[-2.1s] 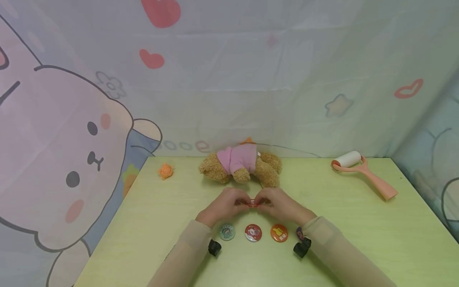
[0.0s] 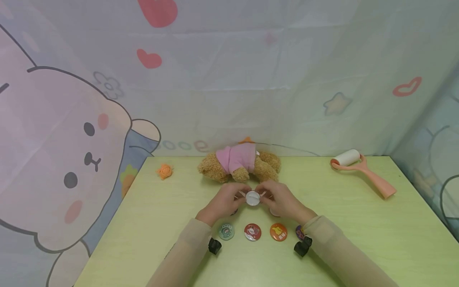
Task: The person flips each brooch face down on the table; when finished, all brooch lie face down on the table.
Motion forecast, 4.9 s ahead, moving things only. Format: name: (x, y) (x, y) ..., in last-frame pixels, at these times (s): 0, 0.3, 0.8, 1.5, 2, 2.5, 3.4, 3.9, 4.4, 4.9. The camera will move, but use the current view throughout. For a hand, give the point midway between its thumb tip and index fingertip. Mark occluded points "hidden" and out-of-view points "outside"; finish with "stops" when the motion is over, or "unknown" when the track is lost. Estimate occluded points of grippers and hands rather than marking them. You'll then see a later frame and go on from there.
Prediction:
red round brooch with white back: (252, 199) (253, 198) (252, 198) (252, 200) (252, 201) (252, 203) (253, 207) stops
left hand: (247, 192) (247, 193) (248, 196) (248, 197) (249, 198) (249, 199) stops
right hand: (255, 192) (254, 192) (254, 194) (254, 197) (253, 198) (253, 200) (251, 203) (252, 204) (257, 194) (259, 187)

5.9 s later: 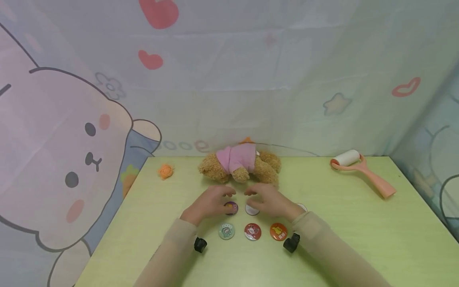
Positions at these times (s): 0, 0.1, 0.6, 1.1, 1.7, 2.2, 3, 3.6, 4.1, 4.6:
left hand: (234, 198) (232, 198) (225, 201) stops
right hand: (244, 194) (242, 195) (234, 201) (232, 205) stops

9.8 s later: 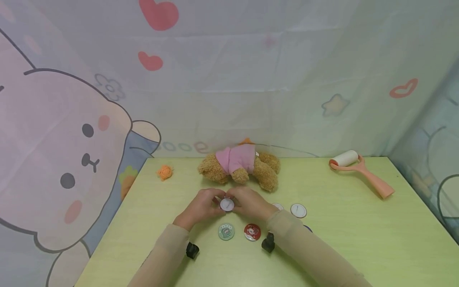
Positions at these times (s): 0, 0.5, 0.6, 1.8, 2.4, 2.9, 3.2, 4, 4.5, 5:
left hand: (225, 202) (225, 201) (225, 201) (225, 202) (226, 202) (228, 201) (236, 197) (280, 215) (290, 225) (288, 230)
right hand: (226, 200) (227, 201) (227, 202) (245, 193) (275, 195) (292, 200) (295, 207) (301, 223) (300, 228) (300, 228)

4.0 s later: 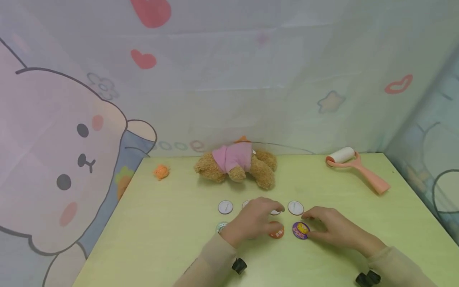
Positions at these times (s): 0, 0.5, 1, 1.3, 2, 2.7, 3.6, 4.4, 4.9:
left hand: (277, 213) (287, 223) (285, 228) (285, 227) (288, 225) (290, 223) stops

